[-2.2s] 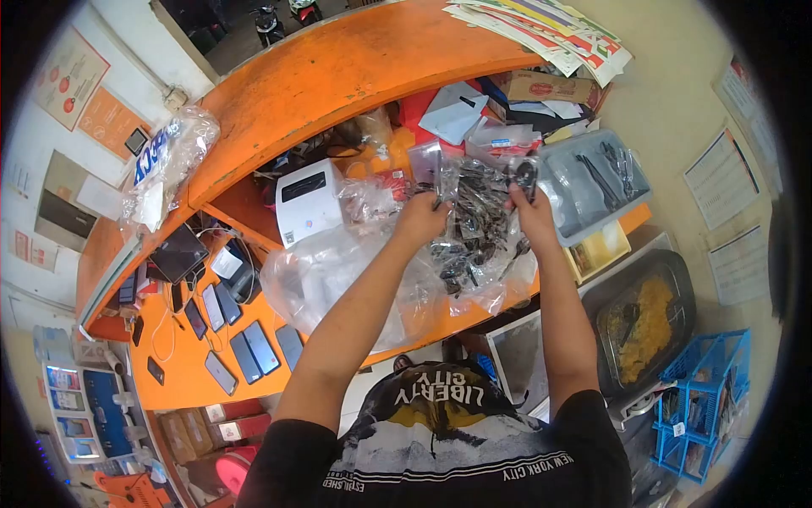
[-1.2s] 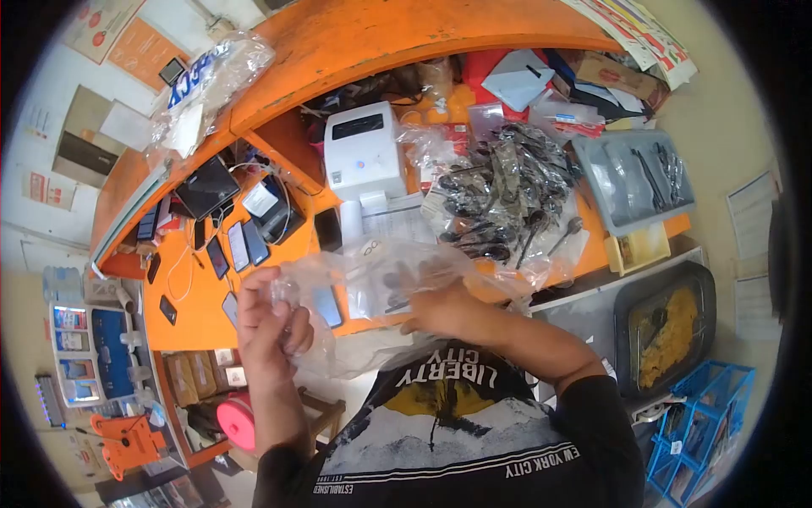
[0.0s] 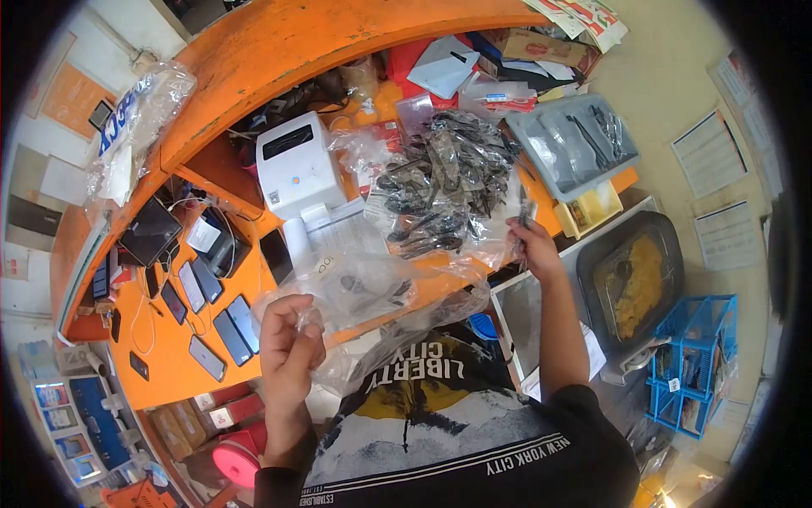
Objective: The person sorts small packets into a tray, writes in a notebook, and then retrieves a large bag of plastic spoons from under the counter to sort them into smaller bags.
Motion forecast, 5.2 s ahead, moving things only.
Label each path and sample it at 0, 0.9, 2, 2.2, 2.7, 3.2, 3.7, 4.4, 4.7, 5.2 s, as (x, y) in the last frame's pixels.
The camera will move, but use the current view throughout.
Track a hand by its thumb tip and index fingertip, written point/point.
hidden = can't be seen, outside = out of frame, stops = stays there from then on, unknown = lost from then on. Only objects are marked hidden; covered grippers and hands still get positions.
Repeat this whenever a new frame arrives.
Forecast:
large clear plastic bag: (368, 298) (379, 299) (361, 292) (357, 292) (357, 283) (353, 287) (353, 287) (353, 287) (353, 287) (344, 293)
small packet of black spoons: (381, 300) (364, 302) (346, 293) (342, 293) hidden hidden hidden hidden hidden hidden
wrapped black spoon: (523, 229) (528, 189) hidden hidden hidden hidden hidden hidden hidden hidden
bunch of wrapped black spoons: hidden (401, 185) (385, 181) (392, 161) (450, 124) (433, 154) (445, 165) (416, 229) (439, 208) (365, 335)
wrapped black spoon: hidden hidden hidden hidden hidden hidden (409, 157) (341, 171) (268, 203) (256, 224)
left hand: (311, 330)/(305, 299) (299, 304)/(287, 274) (292, 308)/(276, 275) (294, 309)/(279, 278) (357, 242)/(329, 215) (436, 210)/(415, 192) (416, 198)/(432, 205) (345, 212)/(354, 226) (267, 234)/(282, 245) (257, 252)/(271, 257)
right hand: (513, 226)/(509, 224) (536, 208)/(532, 199) (409, 183)/(401, 160) (411, 164)/(410, 150) (488, 76)/(481, 75) (438, 87)/(428, 93) (454, 134)/(440, 129) (394, 212)/(389, 185) (430, 195)/(442, 156) (363, 330)/(361, 315)

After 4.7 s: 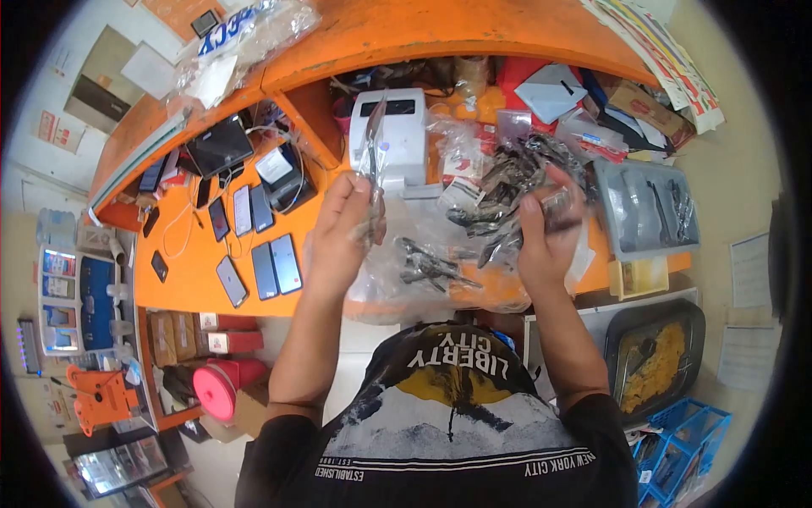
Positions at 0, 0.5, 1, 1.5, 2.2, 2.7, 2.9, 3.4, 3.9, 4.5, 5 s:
large clear plastic bag: (419, 264) (410, 263) (427, 261) (427, 261) (394, 270) (433, 268) (439, 268) (420, 262) (403, 263) (430, 264) (412, 261)
bunch of wrapped black spoons: (533, 216) (421, 308) (427, 285) (427, 285) (424, 290) (441, 288) (451, 290) hidden hidden hidden hidden
wrapped black spoon: (373, 152) (353, 168) (365, 153) (388, 172) (498, 255) (440, 259) (446, 260) hidden hidden hidden hidden
bunch of wrapped black spoons: hidden hidden hidden hidden hidden hidden (531, 197) (572, 201) (509, 233) (443, 255) (432, 256)
bunch of wrapped black spoons: hidden hidden hidden hidden hidden hidden hidden hidden hidden (557, 160) (538, 158)
left hand: (362, 180)/(371, 196) (344, 194)/(356, 204) (353, 199)/(369, 209) (379, 215)/(388, 225) (417, 225)/(416, 206) (373, 243)/(374, 218) (400, 247)/(400, 224) (480, 224)/(469, 215) (457, 195)/(457, 185) (400, 212)/(398, 206) (419, 232)/(414, 223)
right hand: (522, 203)/(544, 172) (410, 306)/(415, 290) (431, 284)/(416, 272) (512, 144)/(513, 136) (471, 260)/(487, 240) (506, 209)/(516, 204) (517, 205)/(546, 202) (571, 215)/(563, 205) (475, 264)/(472, 246) (507, 181)/(514, 167) (536, 151)/(544, 149)

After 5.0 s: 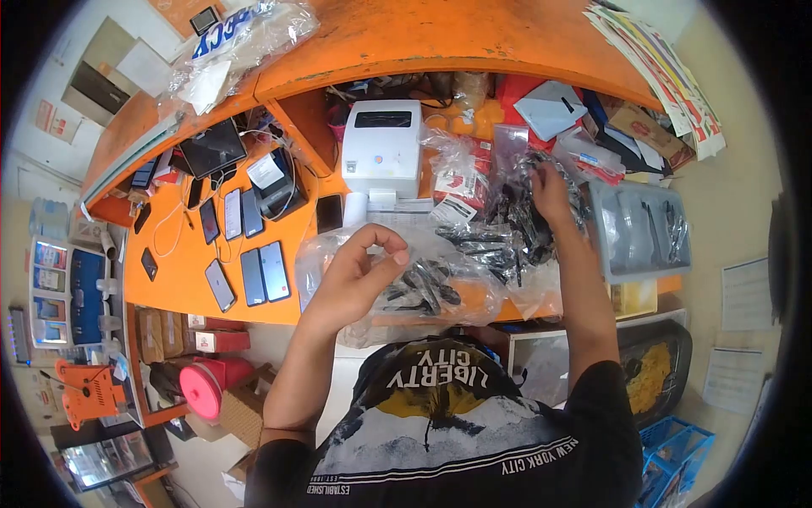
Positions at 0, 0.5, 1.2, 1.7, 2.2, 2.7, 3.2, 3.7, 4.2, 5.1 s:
large clear plastic bag: (400, 279) (400, 259) stops
bunch of wrapped black spoons: (533, 178) (530, 204) (584, 239) (582, 194) (589, 184) (576, 186) (633, 225) (599, 253) (388, 263) hidden
bunch of wrapped black spoons: hidden (507, 214) (455, 161) (464, 170) (535, 216) (556, 180) (542, 142) (482, 111) (335, 166) (393, 260)
left hand: (406, 261)/(401, 251) (522, 230)/(504, 202) (464, 190)/(462, 178) (472, 210)/(469, 197) (537, 246)/(527, 241) (574, 206)/(566, 197) (546, 164)/(535, 166) (496, 144)/(489, 138) (363, 190)/(372, 190) (364, 238)/(370, 192)
right hand: (531, 171)/(540, 169) (559, 179)/(558, 169) (627, 208)/(607, 206) (614, 179)/(613, 179) (634, 179)/(619, 179) (610, 171)/(603, 174) (677, 212)/(673, 205) (605, 249)/(596, 235) (386, 276)/(387, 247) (410, 291)/(407, 275)

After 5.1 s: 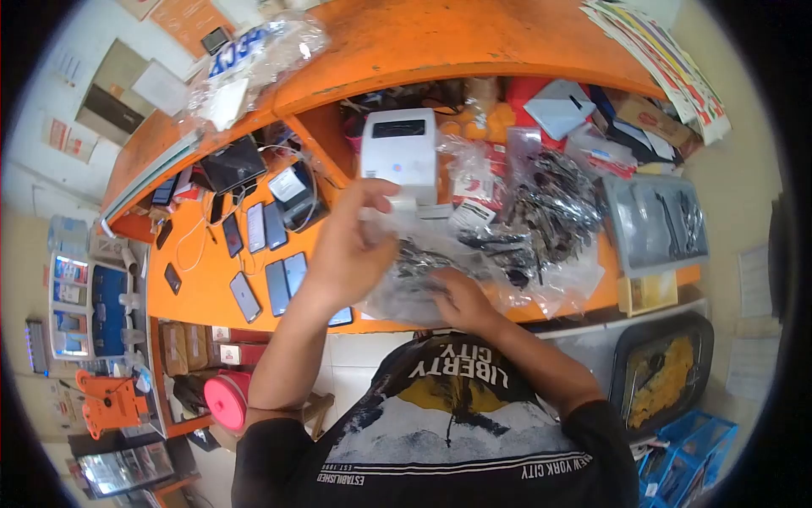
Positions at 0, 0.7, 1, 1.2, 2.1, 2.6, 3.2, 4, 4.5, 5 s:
large clear plastic bag: (419, 267) (428, 273) (391, 270) (391, 270) (391, 270) (404, 284) (419, 282) (427, 280) stops
bunch of wrapped black spoons: (416, 264) (439, 284) (447, 287) hidden hidden hidden hidden hidden hidden hidden
bunch of wrapped black spoons: hidden (524, 224) (532, 210) (523, 218) (503, 240) (523, 246) (418, 291) hidden hidden hidden
bunch of wrapped black spoons: hidden hidden hidden hidden hidden hidden (533, 229) (569, 203) (527, 239) (494, 243)
left hand: (388, 240)/(391, 196) (381, 261)/(378, 232) (418, 245)/(387, 212) (514, 244)/(485, 196) (502, 218)/(492, 218) (408, 308)/(381, 290) (363, 282)/(349, 272) (496, 276)/(470, 263) (502, 186)/(508, 198) (507, 220)/(499, 217)
right hand: (434, 294)/(430, 278) (515, 246)/(511, 232) (544, 225)/(547, 217) (535, 246)/(537, 220) (496, 278)/(497, 255) (517, 296)/(517, 267) (480, 282)/(481, 260) (570, 216)/(564, 199) (537, 263)/(533, 242) (499, 287)/(499, 255)

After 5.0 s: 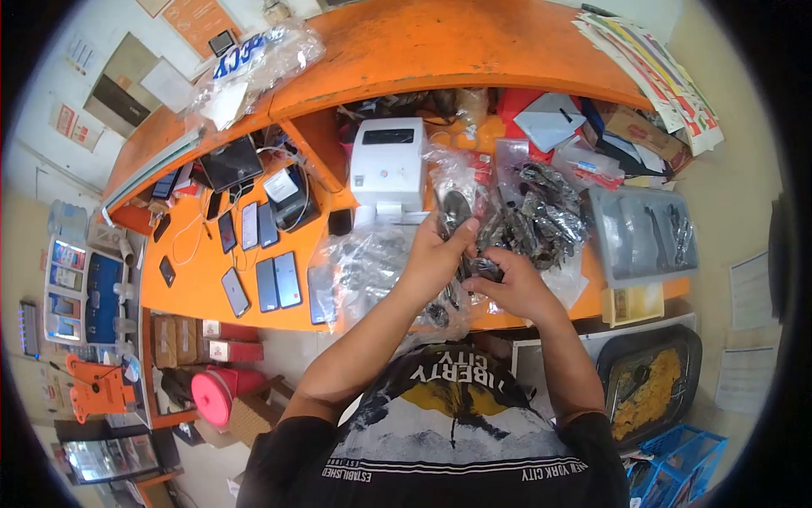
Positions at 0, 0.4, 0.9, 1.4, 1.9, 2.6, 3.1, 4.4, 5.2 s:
large clear plastic bag: (381, 273) (389, 277) (402, 272) (404, 277) (400, 268) (400, 268) (388, 265) stops
bunch of wrapped black spoons: (459, 241) (448, 293) (357, 245) hidden hidden hidden hidden hidden hidden
bunch of wrapped black spoons: hidden hidden (542, 252) (549, 258) (586, 239) (515, 271) (388, 249) hidden hidden
bunch of wrapped black spoons: hidden hidden hidden hidden hidden hidden (521, 235) (578, 251) (500, 248)
left hand: (476, 222)/(470, 220) (436, 339)/(446, 325) (386, 229)/(376, 209) (382, 285)/(385, 261) (469, 304)/(467, 281) (495, 285)/(488, 279) (336, 287)/(329, 271) (497, 250)/(489, 240) (462, 249)/(438, 236)
right hand: (469, 287)/(472, 257) (458, 288)/(465, 275) (468, 316)/(466, 296) (545, 277)/(549, 256) (600, 229)/(598, 222) (514, 239)/(514, 232) (365, 263)/(373, 251) (608, 256)/(603, 242) (489, 263)/(503, 233)

